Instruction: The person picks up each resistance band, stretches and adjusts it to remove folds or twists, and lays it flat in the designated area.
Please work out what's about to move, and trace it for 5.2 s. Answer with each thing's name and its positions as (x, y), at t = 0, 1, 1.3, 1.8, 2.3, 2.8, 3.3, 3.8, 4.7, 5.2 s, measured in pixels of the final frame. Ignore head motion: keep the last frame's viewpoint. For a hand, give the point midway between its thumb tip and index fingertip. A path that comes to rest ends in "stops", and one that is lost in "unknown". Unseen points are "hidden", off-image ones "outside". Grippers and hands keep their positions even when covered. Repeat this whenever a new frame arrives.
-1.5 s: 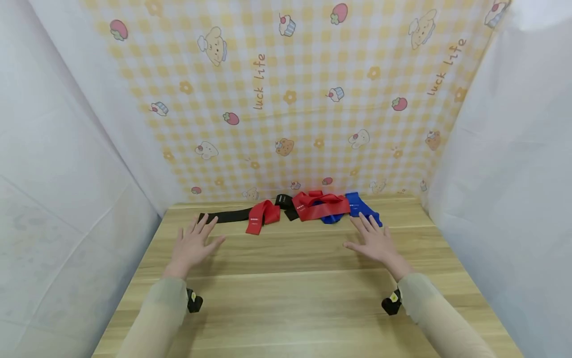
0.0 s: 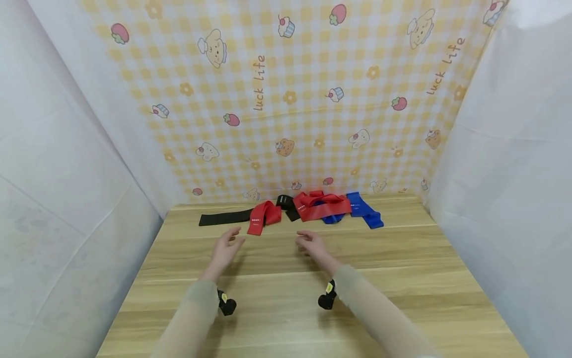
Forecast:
red resistance band: (263, 214) (263, 214) (263, 214) (264, 213) (266, 212) (268, 211) (269, 212) (270, 220) (275, 234) (274, 242)
left hand: (238, 233) (243, 230) (243, 230) (247, 233) (248, 230) (255, 211) (260, 205) (257, 222) (258, 257) (257, 272)
right hand: (293, 237) (278, 233) (275, 234) (274, 236) (271, 235) (268, 227) (269, 212) (275, 212) (283, 213) (283, 214)

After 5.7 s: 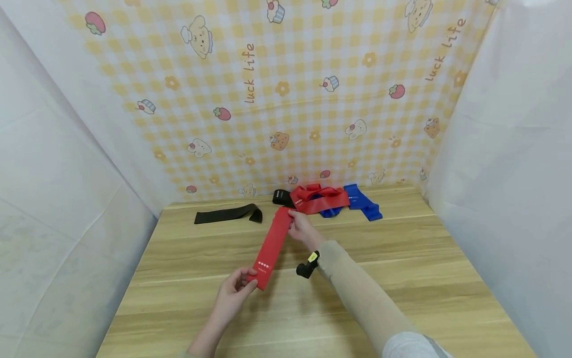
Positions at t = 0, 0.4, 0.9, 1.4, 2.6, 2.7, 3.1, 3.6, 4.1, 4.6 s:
red resistance band: (273, 246) (275, 247) (274, 249) (273, 252) (256, 259) (253, 260) (244, 261) (240, 263) (236, 265) (232, 268)
left hand: (253, 279) (255, 282) (256, 290) (253, 295) (244, 316) (241, 317) (232, 321) (228, 323) (225, 323) (220, 326)
right hand: (282, 210) (286, 209) (284, 209) (280, 212) (258, 213) (254, 214) (246, 216) (241, 219) (240, 222) (237, 226)

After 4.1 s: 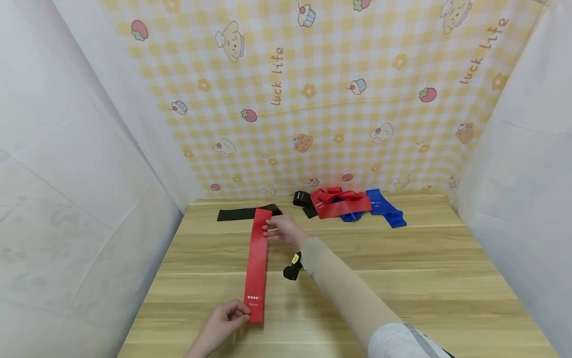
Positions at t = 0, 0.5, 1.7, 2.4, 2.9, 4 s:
red resistance band: (257, 264) (253, 266) (249, 266) stops
left hand: (247, 319) (242, 322) (238, 315) stops
right hand: (262, 222) (259, 225) (254, 228) stops

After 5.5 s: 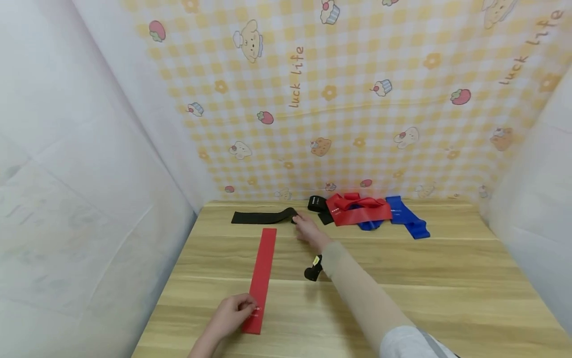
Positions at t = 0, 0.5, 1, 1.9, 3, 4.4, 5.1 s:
black resistance band: (267, 218) (276, 223) (296, 231) (317, 230) (334, 235) (335, 218) (331, 248)
left hand: (254, 310) (275, 282) (297, 278) (304, 279) (306, 275) (326, 240) (315, 263)
right hand: (292, 216) (293, 221) (316, 225) (342, 226) (340, 207) (341, 183) (360, 207)

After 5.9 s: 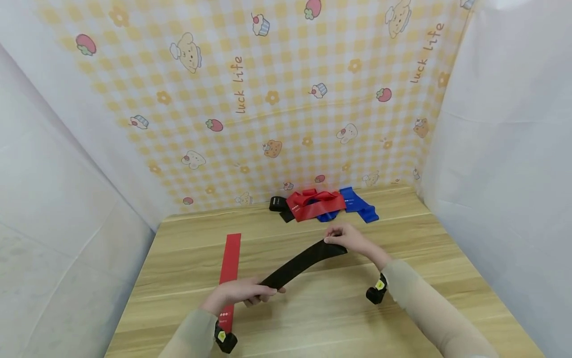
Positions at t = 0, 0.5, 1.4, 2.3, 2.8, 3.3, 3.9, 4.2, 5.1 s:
black resistance band: (298, 265) (296, 272) (293, 272) (283, 271) (279, 268) (273, 261) (271, 261) (266, 262) (258, 265)
left hand: (276, 294) (274, 296) (265, 309) (262, 310) (258, 295) (252, 303) (251, 306) (249, 307) (248, 311)
right hand: (322, 241) (325, 244) (317, 232) (306, 225) (299, 220) (290, 214) (284, 213) (278, 213) (265, 214)

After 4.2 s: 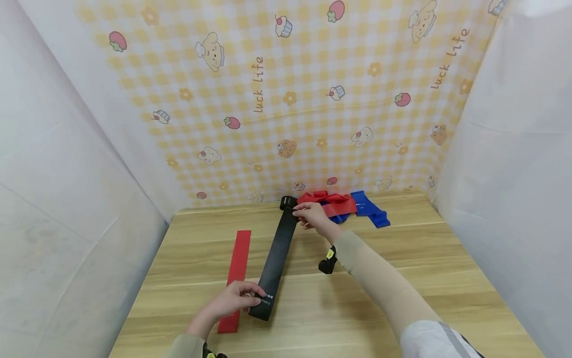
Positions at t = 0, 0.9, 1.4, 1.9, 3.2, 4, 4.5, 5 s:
black resistance band: (276, 260) (269, 262) (264, 264) (262, 266) (259, 273) (257, 275) stops
left hand: (258, 302) (257, 306) (254, 307) (252, 308) (251, 313) stops
right hand: (289, 212) (277, 212) (272, 213) (269, 216) (264, 223) (261, 228) stops

